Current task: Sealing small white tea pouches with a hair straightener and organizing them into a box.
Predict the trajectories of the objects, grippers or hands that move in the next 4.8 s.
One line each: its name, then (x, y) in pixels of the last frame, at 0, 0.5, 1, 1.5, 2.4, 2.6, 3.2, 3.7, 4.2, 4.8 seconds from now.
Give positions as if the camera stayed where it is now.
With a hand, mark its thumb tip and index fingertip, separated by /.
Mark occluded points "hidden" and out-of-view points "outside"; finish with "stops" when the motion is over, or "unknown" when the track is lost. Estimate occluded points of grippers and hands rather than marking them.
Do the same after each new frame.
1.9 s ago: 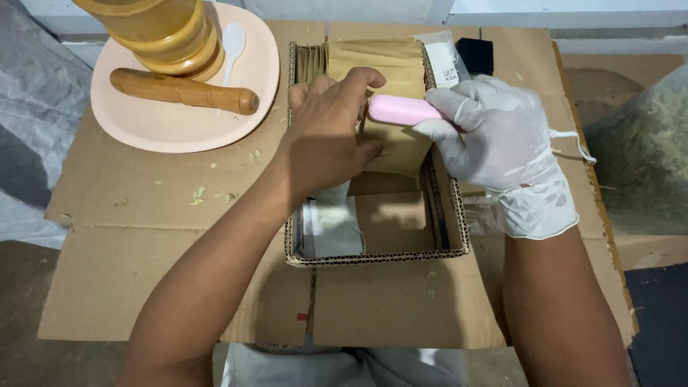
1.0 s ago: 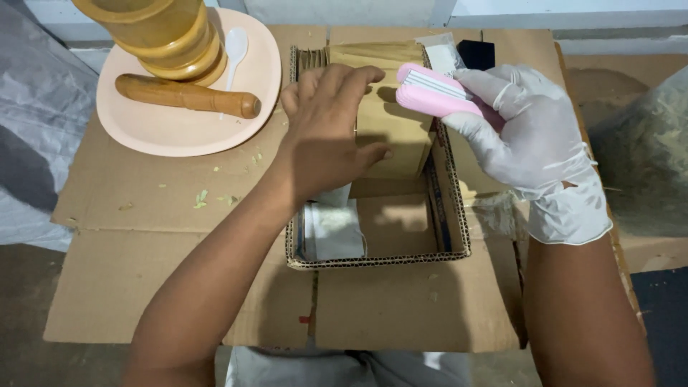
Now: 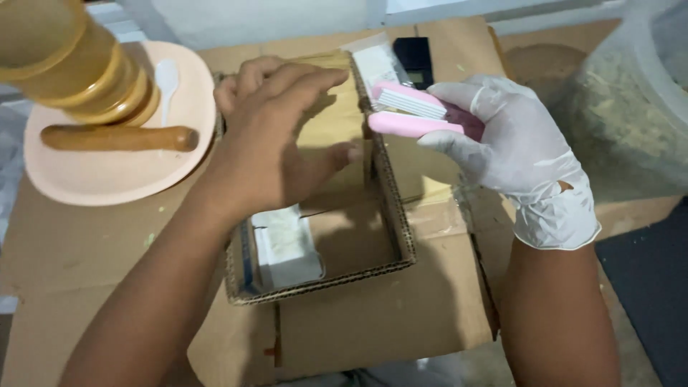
pink hair straightener: (443, 118) (509, 115) (509, 137) (495, 146) (451, 173) stops
brown paper envelope: (335, 159) (335, 159) (335, 159) (335, 159) (335, 159) (324, 149) (325, 151) (320, 154) (324, 154) (326, 159)
left hand: (358, 155)/(346, 79) (466, 179)/(481, 99) (476, 198)/(481, 125) (436, 178)/(453, 88) (287, 169)/(289, 98) (305, 154)/(300, 108) (297, 152)/(297, 140) (295, 147)/(293, 138) (290, 139)/(300, 138) (294, 134)/(312, 132)
right hand: (421, 137)/(423, 99) (470, 136)/(515, 138) (490, 131)/(512, 138) (449, 115)/(459, 90) (338, 123)/(318, 86) (340, 121)/(334, 84) (336, 132)/(331, 95) (329, 133)/(326, 96) (344, 136)/(334, 97) (339, 150)/(323, 100)

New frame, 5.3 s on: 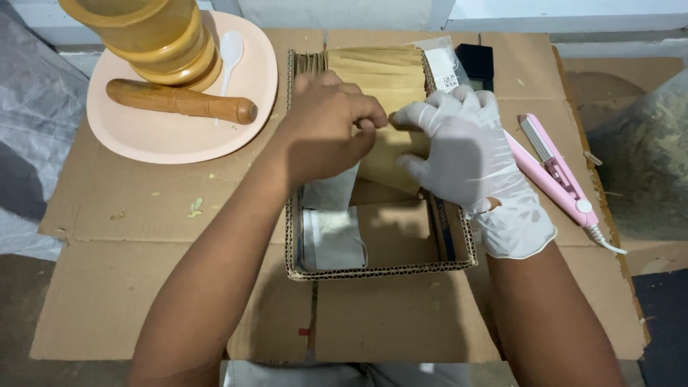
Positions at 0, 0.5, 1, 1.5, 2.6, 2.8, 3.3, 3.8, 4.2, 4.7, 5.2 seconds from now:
brown paper envelope: (387, 159) (383, 146) (385, 150) (381, 152) (374, 167) (374, 167) (374, 167) (374, 167) (374, 167) (374, 167) hidden
left hand: (374, 130)/(384, 134) (363, 142)/(379, 128) (368, 141)/(377, 140) (368, 145)/(377, 102) (301, 132)/(332, 134) (285, 157)/(320, 140) (289, 156)/(318, 141) (293, 156)/(308, 156) (280, 156)/(295, 165) (282, 164)/(299, 162) (327, 183)/(333, 162)
right hand: (405, 162)/(401, 123) (410, 145)/(420, 108) (395, 167)/(415, 109) (394, 166)/(405, 111) (376, 157)/(363, 141) (382, 156)/(361, 144) (383, 169)/(362, 143) (388, 179)/(357, 169) (385, 182)/(353, 153) (383, 181)/(357, 165) (367, 193)/(356, 194)

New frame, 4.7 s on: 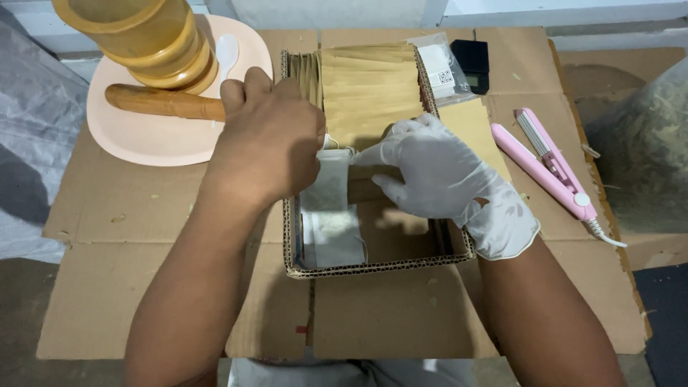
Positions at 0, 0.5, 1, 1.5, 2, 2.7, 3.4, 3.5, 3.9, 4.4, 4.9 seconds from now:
white tea pouch: (328, 181) (330, 186) (325, 172) (326, 211) (366, 176) (397, 146) (389, 151) (386, 152) (382, 159) (383, 165) (383, 165)
left hand: (278, 163)/(295, 161) (323, 181)/(328, 160) (332, 168)/(340, 161) (328, 157)/(341, 151) (350, 182)/(352, 147) (363, 168)/(358, 119) (372, 132)/(377, 123) (373, 133)/(378, 127) (366, 140)/(371, 131) (376, 153)/(392, 122) (377, 154)/(391, 125)
right hand: (380, 178)/(354, 162) (363, 190)/(352, 191) (360, 223)/(326, 234) (338, 226)/(332, 228) (376, 181)/(367, 183) (401, 146)/(383, 123) (406, 128)/(405, 107) (405, 131)/(408, 110) (407, 134)/(409, 116) (404, 141)/(404, 131) (406, 139)/(403, 132)

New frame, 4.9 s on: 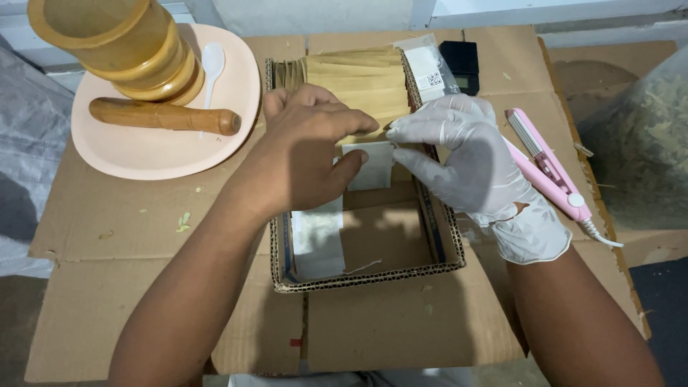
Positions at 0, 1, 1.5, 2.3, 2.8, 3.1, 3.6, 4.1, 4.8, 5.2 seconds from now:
pink hair straightener: (543, 169) (533, 146) (546, 106) (432, 123) (427, 123) (427, 120) (429, 119) (406, 124) (399, 123) (398, 123)
white tea pouch: (370, 166) (370, 166) (370, 166) (366, 167) (364, 157) (364, 150) (365, 141) (369, 155) stops
left hand: (363, 163)/(376, 133) (531, 167)/(553, 131) (482, 153)/(525, 70) (343, 166)/(341, 133) (340, 137)/(339, 153) (347, 153)/(342, 139) (354, 144)/(342, 151) (353, 155)/(344, 158) (351, 157)/(343, 155) (361, 159)/(334, 161)
right hand: (392, 146)/(388, 140) (516, 163)/(544, 144) (539, 134)/(516, 108) (423, 150)/(401, 117) (416, 150)/(394, 124) (415, 141)/(404, 125) (414, 150)/(398, 123) (376, 150)/(375, 129) (380, 152)/(370, 118) (393, 141)/(369, 116)

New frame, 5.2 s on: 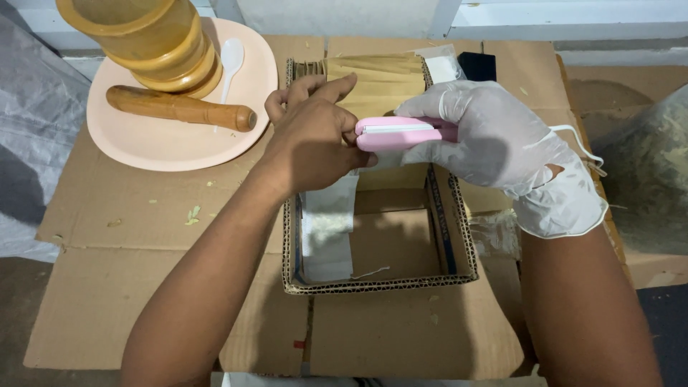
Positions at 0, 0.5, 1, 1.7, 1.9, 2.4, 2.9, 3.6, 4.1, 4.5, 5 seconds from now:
left hand: (380, 165)/(353, 166) (380, 173)/(368, 160) (402, 159)/(384, 145) (387, 158)/(378, 148) (392, 161)/(379, 147) (394, 161)/(377, 152) (402, 157)/(384, 142) (390, 161)/(379, 146) (391, 163)/(381, 142) (392, 161)/(387, 129) (381, 148)/(368, 143)
right hand: (415, 149)/(393, 123) (413, 149)/(391, 128) (411, 148)/(389, 137) (400, 151)/(426, 120) (401, 148)/(427, 124) (404, 148)/(428, 127) (403, 151)/(426, 127) (400, 154)/(427, 127) (400, 155)/(426, 126) (402, 150)/(429, 127) (405, 154)/(416, 95)

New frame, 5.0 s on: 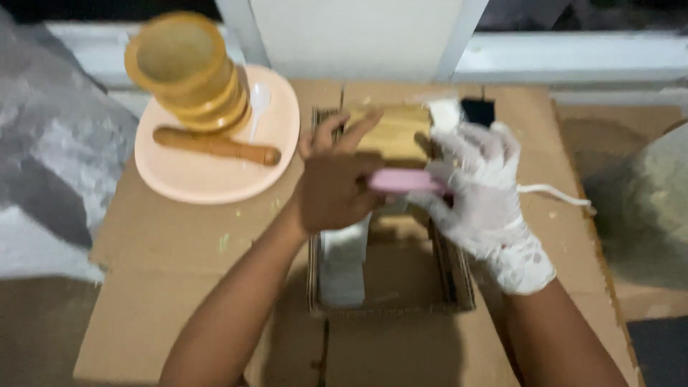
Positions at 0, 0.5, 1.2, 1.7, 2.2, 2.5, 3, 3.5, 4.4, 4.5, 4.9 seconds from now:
left hand: (388, 190)/(377, 184) (394, 195)/(385, 186) (389, 198)/(385, 180) (394, 197)/(383, 188) (393, 199)/(387, 182) (389, 202)/(385, 185) (394, 201)/(386, 184) (383, 185)/(382, 179) (395, 203)/(387, 183) (389, 202)/(379, 185) (394, 199)/(385, 188)
right hand: (409, 195)/(419, 147) (408, 194)/(426, 168) stops

